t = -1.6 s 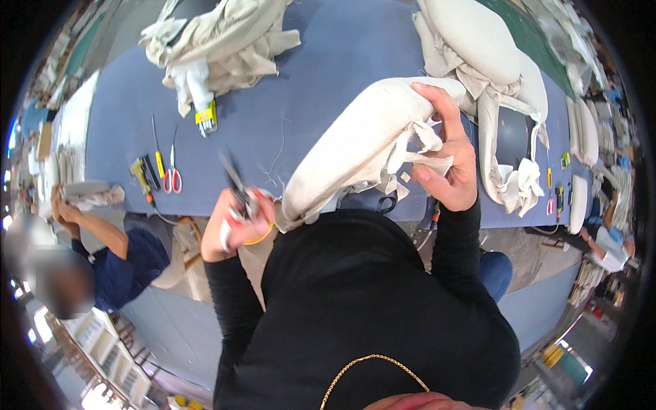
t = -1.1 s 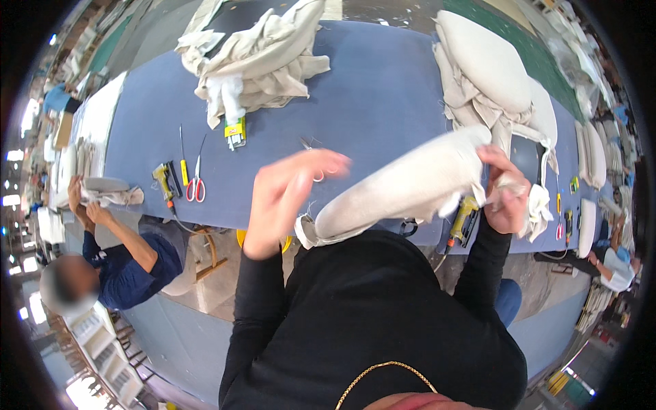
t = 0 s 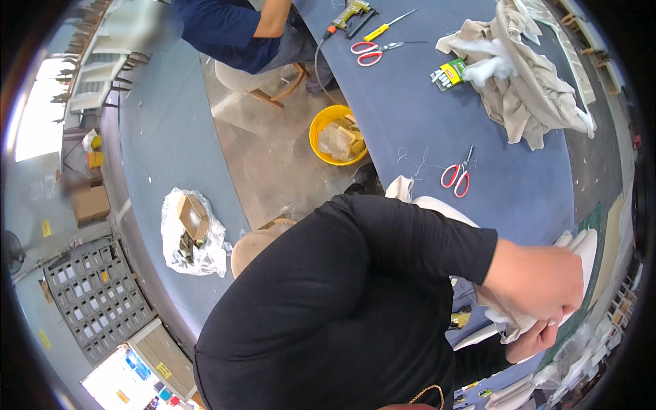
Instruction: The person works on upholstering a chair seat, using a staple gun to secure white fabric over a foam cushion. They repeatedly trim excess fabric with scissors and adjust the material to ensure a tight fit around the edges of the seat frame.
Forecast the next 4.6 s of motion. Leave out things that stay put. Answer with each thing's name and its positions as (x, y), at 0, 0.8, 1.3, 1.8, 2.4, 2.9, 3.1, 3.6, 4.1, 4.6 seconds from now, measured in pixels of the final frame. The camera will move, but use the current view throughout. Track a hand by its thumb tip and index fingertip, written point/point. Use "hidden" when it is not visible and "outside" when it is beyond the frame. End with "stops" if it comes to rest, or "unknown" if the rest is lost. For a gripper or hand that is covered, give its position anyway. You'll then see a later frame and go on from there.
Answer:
white fabric-covered chair seat: (487, 266) (532, 273) (533, 278) (536, 280) (538, 280) (539, 280) (537, 283) (538, 283) (542, 286) (543, 287)
left hand: (551, 311)/(552, 301) (532, 249)/(545, 240) (552, 279)/(576, 263) (551, 284)/(553, 279) (551, 292)/(549, 281) (547, 283)/(544, 274) (549, 275)/(546, 268) (548, 273)/(555, 260) (549, 271)/(555, 263) (551, 267)/(550, 259)
right hand: (544, 316)/(547, 302) (563, 298)/(572, 262) (559, 289)/(576, 265) (566, 286)/(570, 275) (560, 291)/(563, 286) (566, 291)/(577, 267) (557, 277)/(576, 262) (561, 274)/(577, 259) (564, 274)/(578, 257) (563, 270)/(578, 254)

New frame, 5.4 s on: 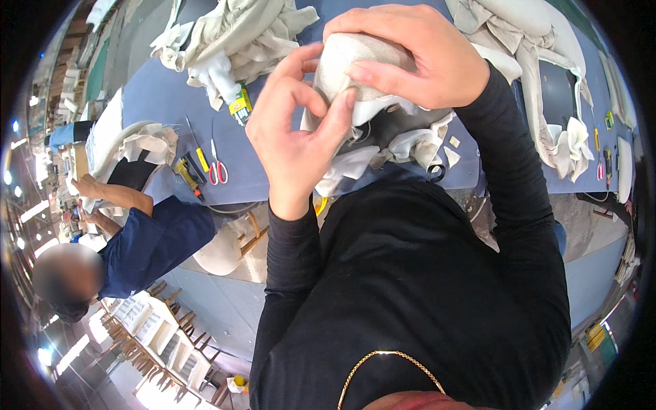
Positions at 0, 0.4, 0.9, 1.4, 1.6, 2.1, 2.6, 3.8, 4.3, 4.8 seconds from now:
white fabric-covered chair seat: (377, 115) (362, 96) (370, 94) (417, 78) (418, 88) (414, 92) (411, 90) (363, 90) (362, 89) (357, 90)
yellow pneumatic staple gun: (471, 185) (471, 185) (525, 151) (578, 159) (573, 169) (522, 153) (498, 153) (501, 143) stops
left hand: (351, 91)/(324, 84) (270, 80)/(264, 57) (268, 74)/(252, 59) (390, 28)/outside (390, 40)/(356, 5) (380, 49)/(343, 11) (377, 57)/(342, 18) (320, 142)/(301, 119) (306, 126)/(283, 121) (287, 110)/(294, 113)
right hand: (356, 74)/(331, 30) (469, 74)/(474, 55) (497, 145)/(509, 140) (484, 81)/(432, 71) (478, 90)/(426, 84) (458, 104)/(413, 98) (450, 116)/(408, 109) (462, 131)/(449, 125) (449, 121)/(429, 126) (436, 113)/(426, 118)

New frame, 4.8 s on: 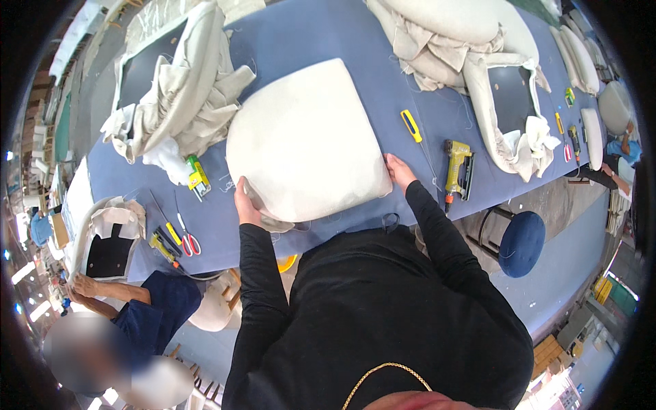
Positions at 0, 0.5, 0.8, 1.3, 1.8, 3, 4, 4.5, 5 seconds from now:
white fabric-covered chair seat: (305, 143) (321, 156) (319, 158) (326, 152) (273, 194) (284, 149) (295, 167) (289, 161) (300, 178)
yellow pneumatic staple gun: (457, 168) (457, 168) (457, 168) (457, 168) (457, 168) (395, 124) (409, 125) (411, 124) (416, 134)
left hand: (241, 177)/(249, 175) (246, 190)/(242, 190) (251, 200)/(239, 199) (252, 187)/(261, 183) (265, 190)/(236, 133) (298, 32)/(297, 48) (321, 81)/(340, 17) (303, 38)/(290, 42) (327, 90)/(352, 29)
right hand: (388, 151)/(379, 155) (407, 158)/(392, 164) (416, 152)/(395, 152) (384, 128)/(378, 110) (326, 197)/(301, 172) (356, 124)/(361, 95) (364, 120)/(372, 83) (366, 118)/(370, 93) (371, 125)/(373, 101)

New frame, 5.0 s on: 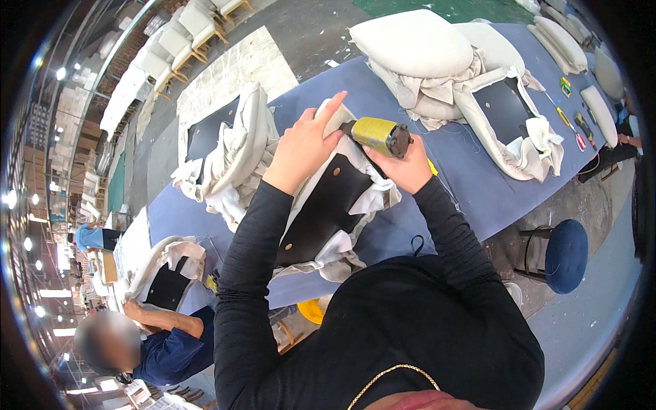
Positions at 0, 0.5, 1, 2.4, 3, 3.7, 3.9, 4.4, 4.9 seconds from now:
white fabric-covered chair seat: (328, 195) (325, 196) (318, 198) (317, 202) (309, 198) (328, 149) (323, 157) (328, 164) (323, 158)
yellow pneumatic staple gun: (378, 136) (363, 147) (366, 141) (346, 180) (372, 199) (339, 203) (331, 220) (338, 205) (323, 218)
left hand: (338, 134)/(342, 92) (335, 146)/(341, 92) (319, 130)/(307, 107) (308, 170)/(302, 116) (302, 167)/(287, 113) (269, 174)/(278, 176) (262, 188)/(272, 186) (271, 176)/(270, 160) (258, 171)/(263, 163)
right hand: (368, 150)/(367, 135) (358, 162)/(358, 147) (358, 155)/(357, 137) (343, 191)/(334, 160) (370, 211)/(364, 184) (335, 220)/(325, 190) (329, 235)/(316, 202) (337, 215)/(330, 188) (315, 225)/(308, 194)

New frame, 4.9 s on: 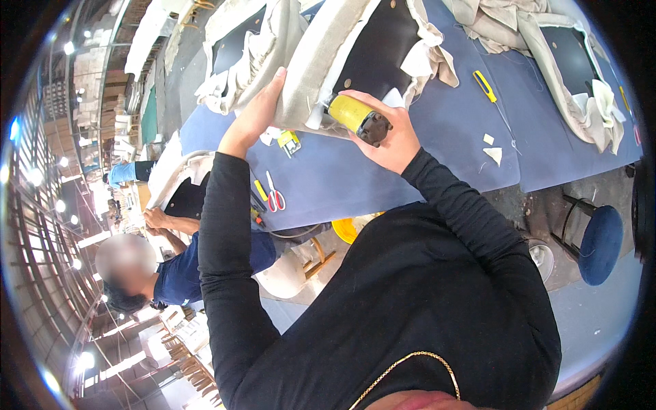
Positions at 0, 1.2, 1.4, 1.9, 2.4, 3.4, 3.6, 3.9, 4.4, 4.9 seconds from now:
white fabric-covered chair seat: (364, 56) (353, 54) (352, 61) (353, 63) (352, 66) (364, 58) (383, 58) (341, 58) (336, 61) (317, 77)
yellow pneumatic staple gun: (358, 119) (332, 132) (338, 137) (335, 147) (339, 159) (485, 146) stops
yellow-handled screwdriver: (492, 98) (492, 98) (492, 98) (492, 98) (492, 98) (492, 98) (492, 98) (492, 98) (492, 98) (476, 89)
left hand: (282, 69)/(290, 63) (304, 123)/(298, 63) (303, 128)/(294, 67) (308, 136)/(296, 66) (310, 147)/(296, 70) (361, 126)/(317, 89) (348, 112)/(313, 71) (296, 88)/(282, 54) (260, 102)/(241, 82) (264, 111)/(242, 88)
right hand: (352, 132)/(344, 95) (339, 146)/(322, 108) (343, 148)/(326, 111) (342, 158)/(321, 120) (347, 166)/(324, 130) (455, 81)/(451, 53) (399, 43)/(389, 8) (348, 25)/(339, 1) (430, 65)/(439, 55) (478, 77)/(477, 82)

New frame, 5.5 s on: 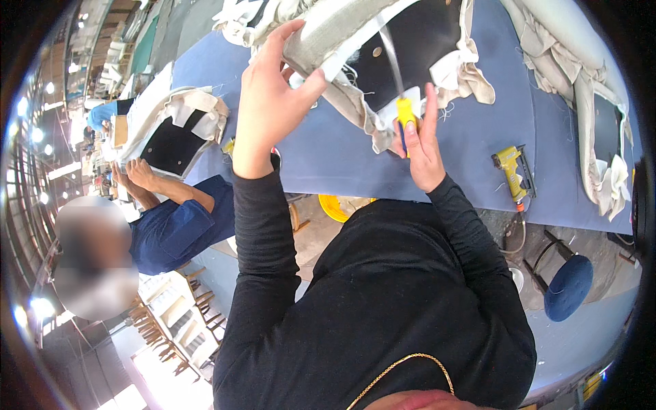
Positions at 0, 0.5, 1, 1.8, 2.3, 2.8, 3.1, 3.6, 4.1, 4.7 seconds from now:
white fabric-covered chair seat: (390, 56) (379, 60) (376, 57) (375, 51) (384, 58) (387, 65) (400, 75) (424, 65) (418, 58) (422, 57)
yellow pneumatic staple gun: (514, 172) (514, 172) (514, 172) (514, 172) (514, 172) (514, 172) (514, 171) (505, 131) (453, 141) (513, 146)
yellow-handled screwdriver: (404, 102) (357, 123) (351, 120) (357, 121) (355, 143) (466, 120) stops
left hand: (315, 72)/(302, 27) (312, 78)/(305, 24) (314, 75)/(307, 20) (318, 73)/(311, 20) (326, 78)/(317, 25) (334, 73)/(302, 42) (359, 90)/(318, 48) (381, 100)/(333, 39) (370, 113)/(337, 45) (378, 96)/(341, 73)
right hand: (405, 126)/(412, 95) (365, 139)/(369, 120) (353, 137)/(364, 121) (350, 139)/(366, 126) (374, 141)/(354, 164) (467, 134)/(475, 127) (509, 185)/(518, 166) (460, 144)/(452, 120) (408, 167)/(408, 140) (505, 157)/(510, 137)

